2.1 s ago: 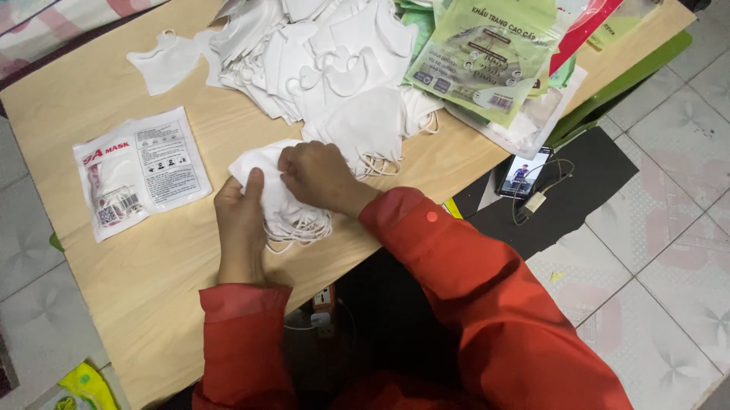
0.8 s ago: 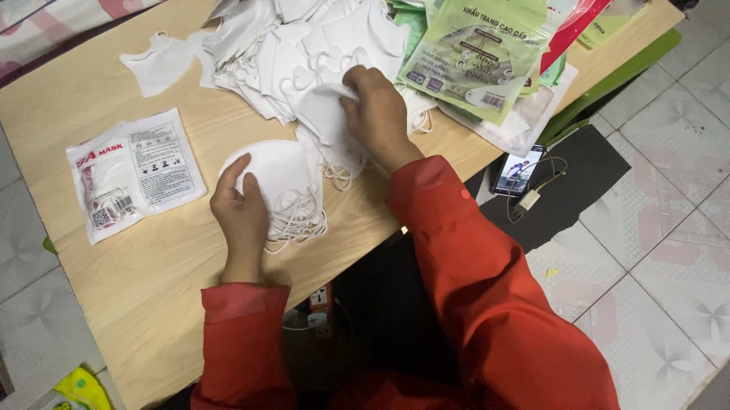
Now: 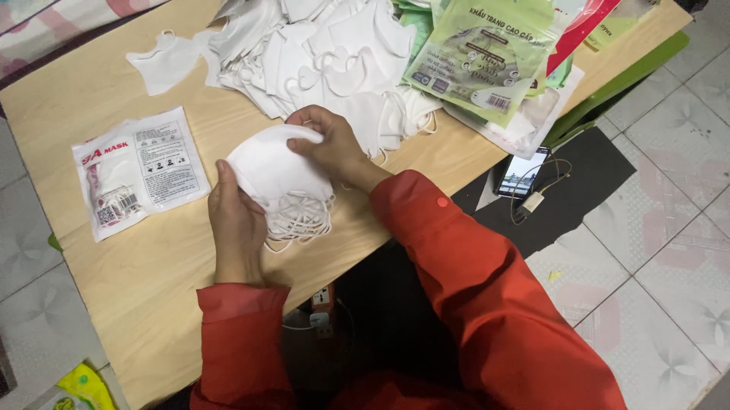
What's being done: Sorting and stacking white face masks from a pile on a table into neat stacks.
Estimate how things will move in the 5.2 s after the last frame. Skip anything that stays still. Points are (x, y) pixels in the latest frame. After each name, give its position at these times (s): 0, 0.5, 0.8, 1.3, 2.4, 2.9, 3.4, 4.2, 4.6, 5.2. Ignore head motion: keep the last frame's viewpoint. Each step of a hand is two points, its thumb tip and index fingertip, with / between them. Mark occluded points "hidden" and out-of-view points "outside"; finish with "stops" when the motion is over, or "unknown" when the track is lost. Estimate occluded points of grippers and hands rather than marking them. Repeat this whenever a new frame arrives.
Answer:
stack of white face masks: (285, 188) (280, 193) (279, 184) (221, 156) (266, 170) (273, 176) (277, 180) stops
white face mask: (356, 120) (289, 124) (276, 171) hidden hidden hidden hidden hidden hidden hidden
bunch of white face masks: hidden hidden hidden (285, 197) (335, 133) (344, 133) stops
white face mask: hidden hidden hidden hidden (337, 117) (266, 165) hidden hidden hidden hidden
white face mask: hidden hidden hidden hidden hidden (353, 119) (337, 125) (271, 175) hidden hidden
white face mask: hidden hidden hidden hidden hidden hidden hidden (355, 122) (339, 127) (309, 118)
left hand: (221, 173)/(246, 180) (224, 164)/(244, 156) (254, 167)/(237, 151) (204, 174)/(194, 161) (240, 174)/(237, 160) (250, 164)/(252, 155) (253, 175)/(247, 158) (260, 171)/(259, 165) (259, 179)/(221, 146) (248, 168)/(255, 164)
right hand: (288, 145)/(288, 125) (305, 103)/(314, 81) (280, 140)/(285, 117) (285, 161)/(303, 129) (358, 103)/(361, 86) (271, 159)/(276, 147) (354, 138)/(364, 98) (277, 181)/(276, 140) (359, 132)/(369, 97) (342, 90)/(345, 92)

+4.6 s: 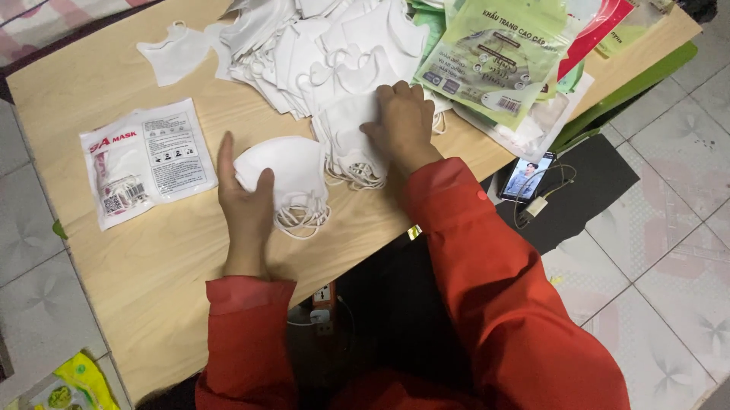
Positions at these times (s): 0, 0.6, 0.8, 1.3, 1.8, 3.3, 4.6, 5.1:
white face mask: (349, 125) (322, 115) (289, 172) (291, 173) hidden hidden hidden hidden
white face mask: hidden hidden (369, 117) (350, 126) (342, 109) hidden hidden hidden
white face mask: hidden hidden hidden hidden hidden (292, 155) (292, 174) hidden
white face mask: hidden hidden hidden hidden hidden hidden (347, 120) (288, 169)
left hand: (268, 174)/(232, 140) (258, 163)/(265, 158) (233, 153)/(271, 154) (268, 173)/(244, 142) (266, 178)/(272, 163) (253, 160)/(260, 148) (269, 174)/(275, 156) (272, 166)/(267, 156)
right hand: (368, 130)/(379, 96) (356, 88)/(358, 90) (306, 142)/(309, 134) (371, 133)/(381, 110) (354, 96)/(366, 84) (308, 136)/(311, 120) (376, 94)/(376, 95) (314, 132)/(314, 129)

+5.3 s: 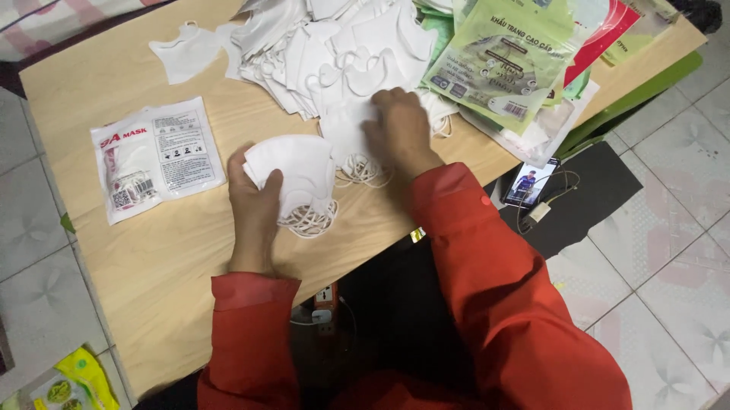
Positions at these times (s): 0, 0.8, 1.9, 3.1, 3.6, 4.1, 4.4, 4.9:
white face mask: (349, 123) (320, 96) (290, 158) hidden hidden hidden hidden hidden
white face mask: hidden hidden (351, 124) (298, 163) hidden hidden hidden hidden
white face mask: hidden hidden hidden (348, 118) (303, 149) (283, 143) hidden hidden
white face mask: hidden hidden hidden hidden hidden (337, 90) (310, 124) (300, 171)
left hand: (279, 172)/(250, 145) (244, 152)/(276, 160) (256, 160)/(259, 152) (269, 170)/(270, 151) (265, 153)/(270, 148) (254, 164)/(255, 161) (267, 172)/(264, 143) (272, 162)/(277, 159)
right hand: (370, 123)/(375, 103) (344, 99)/(356, 87) (381, 104)/(380, 100) (376, 95)/(378, 88) (329, 116)/(334, 114) (385, 75)/(382, 69) (356, 94)/(351, 89) (379, 113)/(388, 89)

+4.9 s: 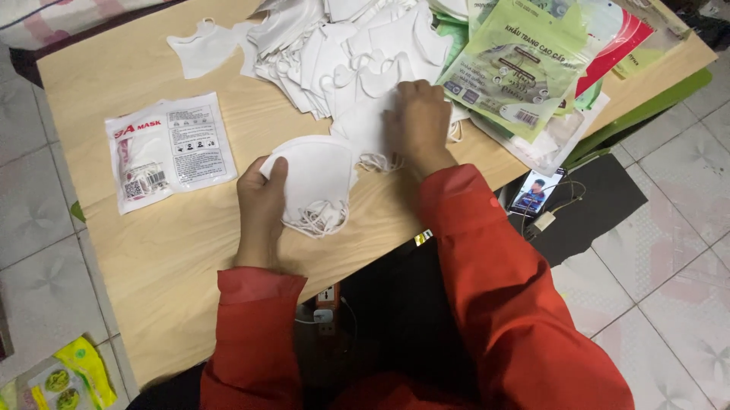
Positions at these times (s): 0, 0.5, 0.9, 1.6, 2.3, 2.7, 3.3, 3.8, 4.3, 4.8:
stack of white face masks: (310, 179) (312, 175) (306, 175) (225, 169) (302, 166) (302, 168) (310, 173) (310, 174) (301, 180) (315, 183)
white face mask: (367, 123) (366, 100) (301, 164) hidden hidden hidden hidden hidden hidden hidden
bunch of white face masks: hidden hidden hidden (316, 191) (378, 126) (388, 144) stops
white face mask: hidden hidden hidden hidden (372, 111) (348, 123) (311, 167) hidden hidden hidden
white face mask: hidden hidden hidden hidden hidden hidden (369, 118) (369, 121) (339, 111) (315, 177)
left hand: (284, 160)/(289, 157) (275, 156)/(278, 147) (279, 154)/(273, 143) (232, 169)/(230, 156) (282, 165)/(285, 153) (274, 153)/(287, 154) (289, 172)/(277, 148) (289, 170)/(297, 157) (276, 165)/(283, 155) (284, 156)/(299, 158)
right hand: (390, 116)/(400, 94) (402, 77)/(403, 75) (326, 129)/(325, 123) (296, 190)/(305, 153) (385, 120)/(404, 74) (343, 124)/(358, 110) (379, 123)/(397, 100) (409, 127)/(397, 125) (365, 92)/(373, 76) (320, 148)/(320, 139)

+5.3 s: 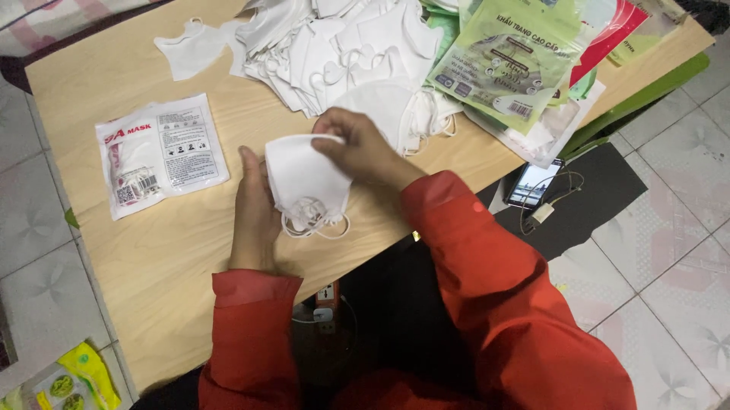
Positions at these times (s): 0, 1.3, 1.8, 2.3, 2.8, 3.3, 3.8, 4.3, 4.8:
white face mask: (380, 110) (380, 110) (366, 123) (336, 121) (298, 164) (305, 172) hidden hidden hidden
white face mask: hidden hidden hidden hidden (378, 109) (362, 119) (327, 126) (297, 164) hidden
white face mask: hidden hidden hidden hidden hidden hidden hidden (385, 107) (316, 117)
left hand: (241, 147)/(295, 145) (287, 173)/(288, 157) (286, 173)/(288, 158) (254, 147)/(287, 158) (272, 146)/(286, 152) (286, 164)/(279, 160) (275, 154)/(278, 145) stops
right hand: (311, 145)/(313, 133) (387, 118)/(392, 104) (394, 115)/(386, 106) (350, 105)/(357, 100) (306, 150)/(308, 134) (385, 123)/(393, 105) (355, 98)/(355, 93) (322, 133)/(315, 137) (352, 94)/(351, 91)

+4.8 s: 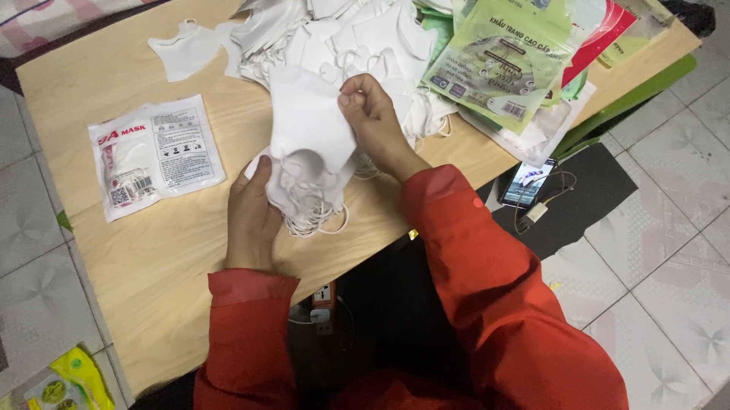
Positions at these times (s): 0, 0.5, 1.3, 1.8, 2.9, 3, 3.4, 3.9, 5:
stack of white face masks: (299, 194) (299, 194) (306, 190) (299, 183) (240, 161) (241, 161) (270, 165) (296, 181) (298, 180)
white face mask: (310, 120) (304, 165) (306, 183) (299, 174) hidden hidden hidden hidden hidden
bunch of white face masks: hidden hidden hidden hidden (305, 195) (307, 195) (357, 126) stops
white face mask: hidden hidden hidden hidden hidden hidden hidden (358, 116) (298, 171)
left hand: (267, 156)/(273, 149) (231, 150)/(287, 138) (242, 152)/(275, 139) (275, 168)/(244, 131) (214, 164)/(208, 141) (215, 161)/(210, 137) (241, 168)/(216, 144) (279, 178)/(279, 155) (281, 166)/(273, 154)
right hand: (346, 97)/(345, 94) (322, 138)/(319, 135) (316, 151)/(303, 143) (380, 124)/(386, 98) (295, 195)/(300, 147) (293, 197)/(299, 161) (362, 138)/(366, 100) (381, 119)/(378, 99) (377, 123)/(389, 98)

